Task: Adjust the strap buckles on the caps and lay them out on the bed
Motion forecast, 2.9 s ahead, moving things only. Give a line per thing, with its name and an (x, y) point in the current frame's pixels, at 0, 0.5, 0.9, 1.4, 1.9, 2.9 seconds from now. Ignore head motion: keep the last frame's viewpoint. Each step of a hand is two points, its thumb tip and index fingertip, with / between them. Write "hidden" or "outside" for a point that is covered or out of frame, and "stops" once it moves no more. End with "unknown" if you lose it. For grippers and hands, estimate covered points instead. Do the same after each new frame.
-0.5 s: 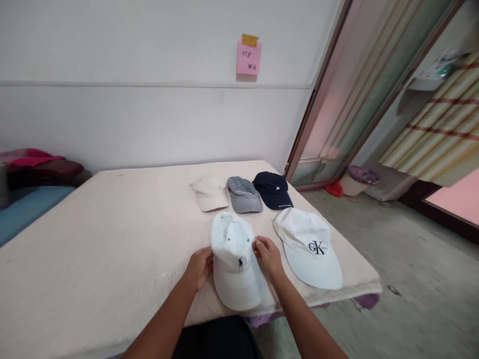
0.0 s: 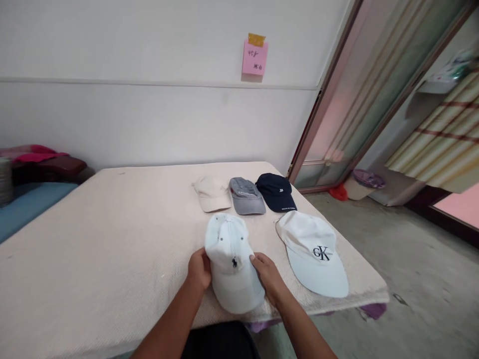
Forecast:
white cap with polo logo: (233, 261) (238, 254) (225, 292) hidden hidden hidden
left hand: (211, 248)/(211, 248) (214, 253)/(210, 248) (201, 286)/(199, 281) (148, 318)/(150, 301) outside unknown
right hand: (253, 253)/(249, 257) (261, 247)/(258, 245) (262, 267)/(261, 260) (248, 301)/(251, 285) (121, 317)/(169, 228) unknown

